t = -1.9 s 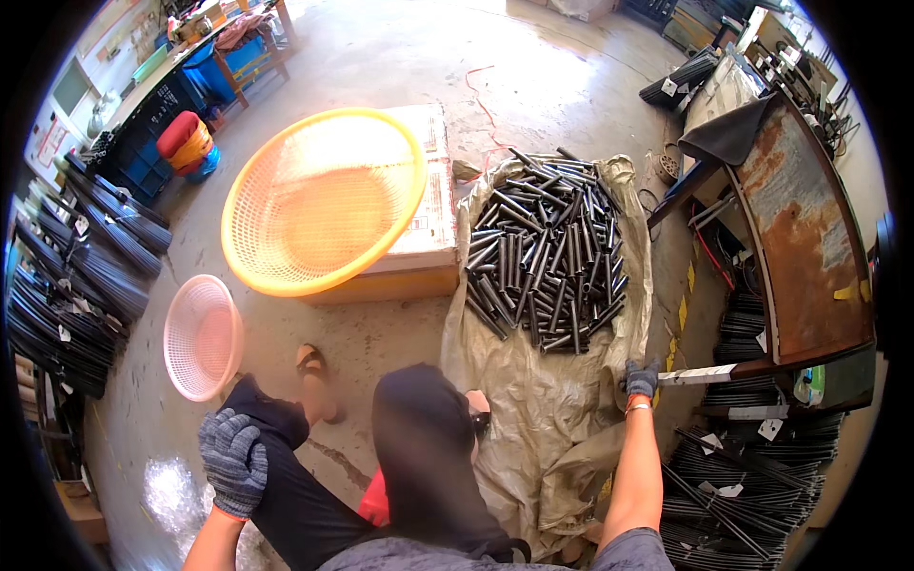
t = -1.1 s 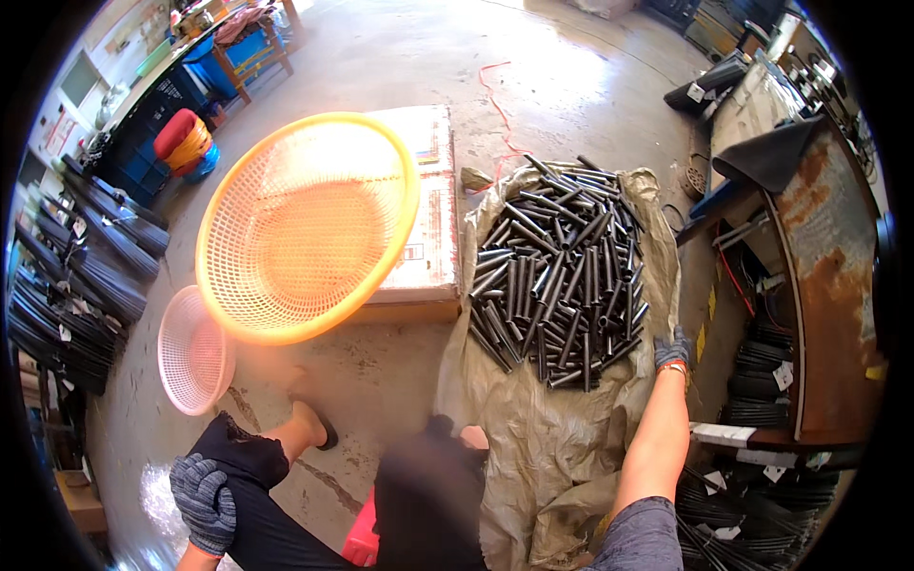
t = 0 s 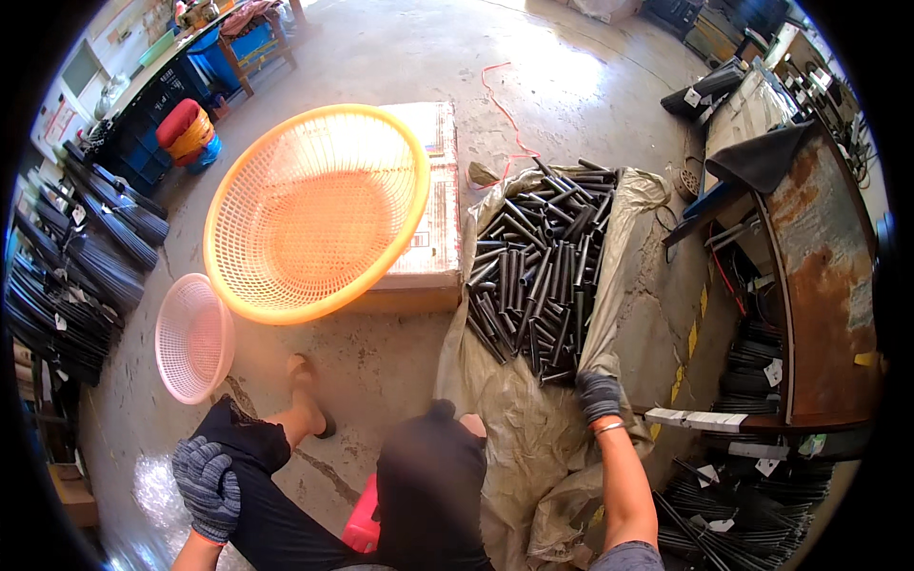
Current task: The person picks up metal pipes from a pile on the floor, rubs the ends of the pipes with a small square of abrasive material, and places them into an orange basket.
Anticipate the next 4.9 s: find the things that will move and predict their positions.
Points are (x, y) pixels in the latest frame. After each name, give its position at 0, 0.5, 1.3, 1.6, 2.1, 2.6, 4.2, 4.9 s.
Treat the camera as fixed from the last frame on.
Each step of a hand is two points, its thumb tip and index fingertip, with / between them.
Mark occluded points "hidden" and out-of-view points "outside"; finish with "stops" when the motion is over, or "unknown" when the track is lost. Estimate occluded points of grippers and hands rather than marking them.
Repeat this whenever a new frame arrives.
olive woven sack: (540, 408) (536, 412) (540, 424) (536, 411) (545, 415) (541, 411) (629, 360) (623, 276)
left hand: (226, 476)/(224, 465) (218, 478)/(216, 467) (207, 480)/(203, 469) (217, 463)/(212, 445) (557, 343)/(561, 324) (571, 337)/(566, 313) (455, 298)/(461, 255) (475, 255)/(466, 225)
right hand: (584, 384)/(582, 383) (609, 312)/(625, 306) (642, 284)/(647, 277) (607, 316)/(596, 307) (571, 361)/(569, 360) (564, 357)/(563, 353) (766, 371)/(772, 371) (640, 257)/(663, 237)

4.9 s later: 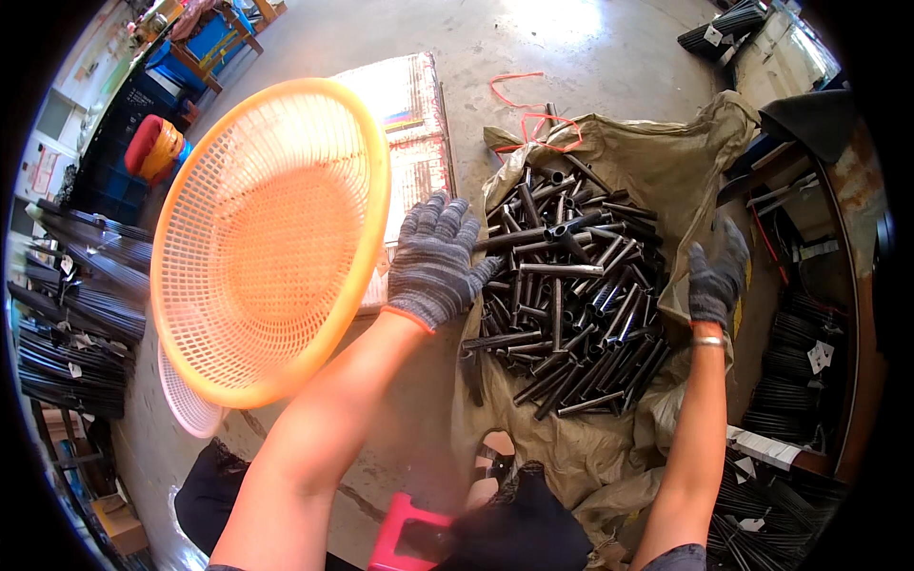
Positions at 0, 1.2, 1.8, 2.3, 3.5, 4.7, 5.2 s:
olive woven sack: (680, 271) (703, 342) stops
pile of dark metal pipes: (568, 288) (568, 288) (568, 288) (572, 294) (581, 319) (587, 313) (590, 311)
single dark metal pipe: (550, 114) (550, 114) (582, 147) hidden hidden hidden hidden
left hand: (487, 260)/(471, 219) (497, 283)/(480, 249) (482, 280)/(475, 243) (471, 293)/(478, 245) (473, 298)/(475, 252) (481, 312)/(482, 260) (476, 309)/(478, 261)
right hand: (699, 243)/(727, 220) (558, 163)/(561, 147) (605, 189)/(608, 172) (591, 324)/(582, 308) (534, 362)/(542, 338) (513, 230)/(511, 223) (515, 309)/(518, 302)

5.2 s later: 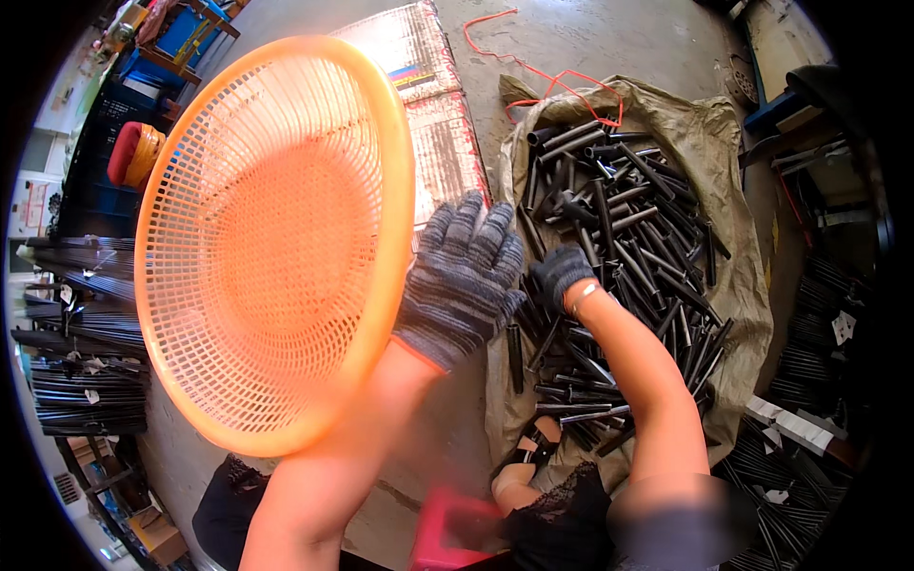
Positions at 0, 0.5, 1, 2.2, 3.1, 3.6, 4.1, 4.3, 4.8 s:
pile of dark metal pipes: (617, 274) (623, 290) (627, 296) (615, 298) (614, 300) (617, 299) (603, 296) (611, 304) (614, 308)
left hand: (510, 295)/(510, 239) (510, 288)/(511, 233) (498, 279)/(502, 229) (491, 273)/(504, 228) (489, 271)/(498, 228) (476, 268)/(485, 224) (494, 269)/(501, 224) (493, 270)/(498, 224) (512, 272)/(515, 228)
right hand: (541, 278)/(543, 270) (542, 289)/(545, 277) (586, 323)/(588, 315) (693, 359)/(710, 364) (657, 350)/(686, 327) (668, 378)/(687, 359) (662, 375)/(683, 359) (647, 347)/(671, 322) (612, 379)/(622, 358)

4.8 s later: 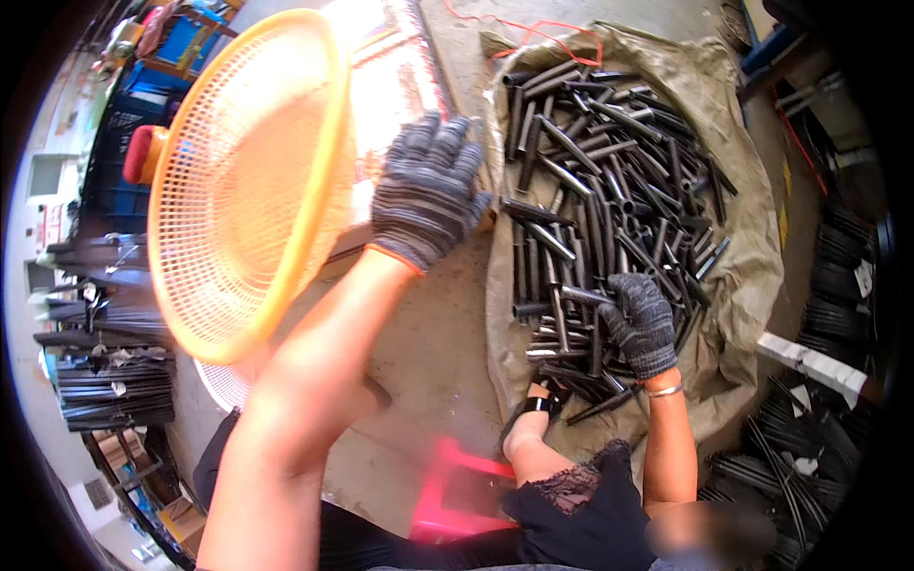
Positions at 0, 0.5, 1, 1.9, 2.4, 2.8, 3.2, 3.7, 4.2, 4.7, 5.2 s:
pair of dark metal pipes: hidden hidden hidden (520, 214) (531, 229) (515, 225) (161, 455) (182, 470) (185, 387) (179, 458) (168, 466)
left hand: (478, 193)/(471, 147) (424, 227)/(377, 168) (387, 236)/(404, 213) (378, 464)/(370, 413) (372, 479)/(372, 432) (361, 481)/(349, 420) (149, 437)/(141, 402) (182, 430)/(119, 391) (225, 418)/(210, 381) (220, 497)/(218, 417) (187, 492)/(187, 402)
right hand: (608, 307)/(616, 282) (567, 309)/(568, 278) (514, 345)/(511, 306) (518, 250)/(519, 238) (543, 230)/(548, 227) (536, 308)/(538, 289) (262, 511)/(253, 499) (227, 489)/(234, 480) (175, 304)/(171, 299) (185, 401)/(176, 369) (200, 431)/(175, 386)

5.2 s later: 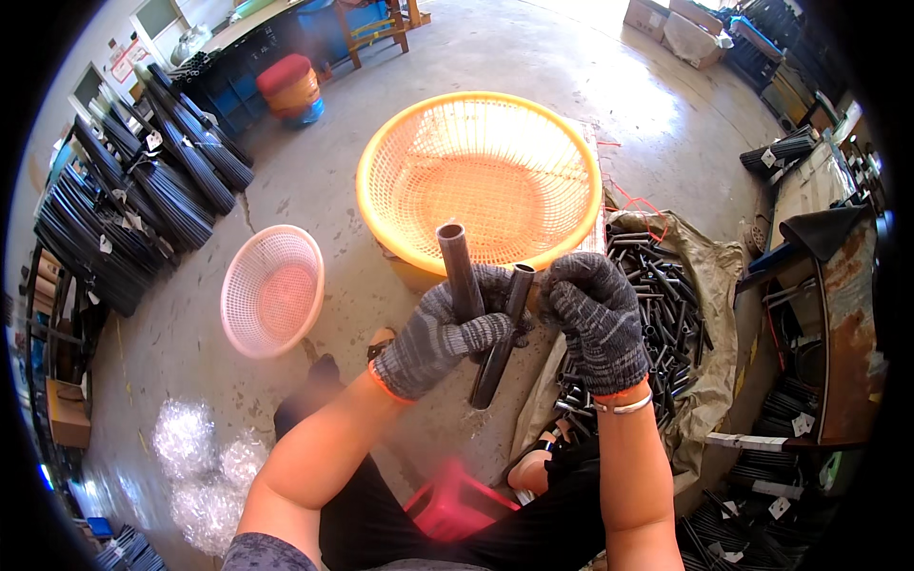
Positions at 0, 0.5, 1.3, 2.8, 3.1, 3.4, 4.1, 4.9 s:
pair of dark metal pipes: (481, 307) (474, 311) (483, 317) (494, 344) (501, 356) (511, 376) (496, 334) (492, 341)
small abrasive square: (541, 291) (546, 279) (543, 294) (535, 301) (537, 302) (604, 271) (540, 313) (535, 323)
left hand: (512, 328)/(516, 281) (508, 325)/(512, 290) (513, 332)/(524, 302) (516, 366)/(529, 326) (513, 384)/(538, 342) (506, 413)/(535, 385) (515, 355)/(529, 315) (498, 366)/(515, 331)
right hand: (558, 295)/(555, 267) (540, 303)/(550, 253) (549, 308)/(550, 283) (547, 302)/(544, 291) (555, 296)/(557, 286) (608, 266)/(613, 255) (551, 326)/(547, 301) (548, 335)/(545, 312)

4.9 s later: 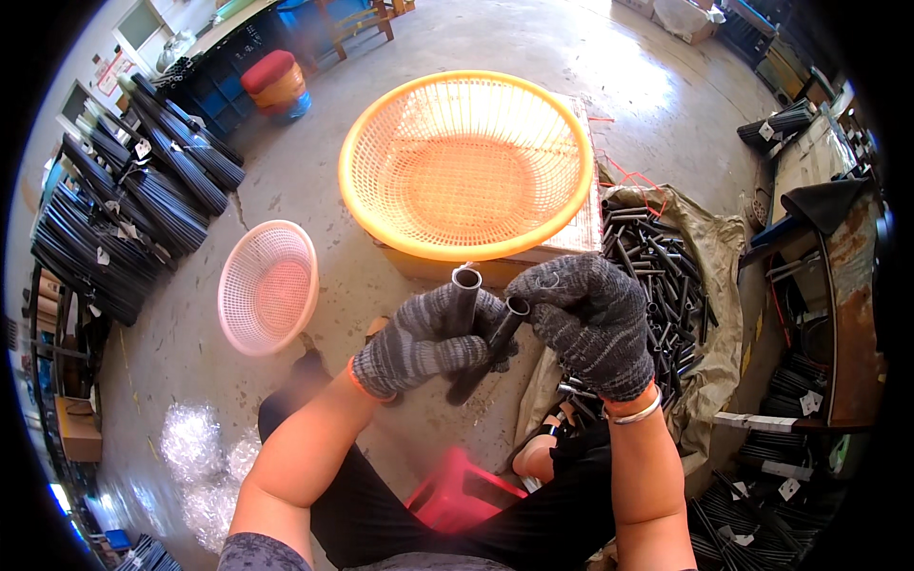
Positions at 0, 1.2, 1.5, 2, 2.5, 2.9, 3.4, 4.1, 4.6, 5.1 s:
pair of dark metal pipes: (477, 325) (473, 324) (478, 313) (486, 313) (481, 312) (488, 309) (474, 318) (456, 307) (454, 302) (468, 303)
small abrasive square: (523, 304) (520, 307) (512, 305) (525, 304) (512, 303) (512, 299) (508, 302) (520, 297) (517, 276) (506, 293)
left hand: (485, 351)/(503, 313) (495, 348)/(502, 309) (499, 344)/(498, 311) (497, 344)/(502, 306) (490, 338)/(497, 303) (485, 325)/(498, 302) (491, 354)/(498, 309) (480, 338)/(479, 301) (480, 336)/(481, 301) (482, 326)/(481, 299)
right hand: (538, 316)/(533, 292) (538, 316)/(525, 287) (531, 312)/(517, 287) (529, 311)/(523, 292) (523, 315)/(518, 292) (523, 306)/(515, 289) (522, 302)/(517, 291) (537, 300)/(525, 275) (515, 308)/(515, 281) (510, 306)/(511, 288)

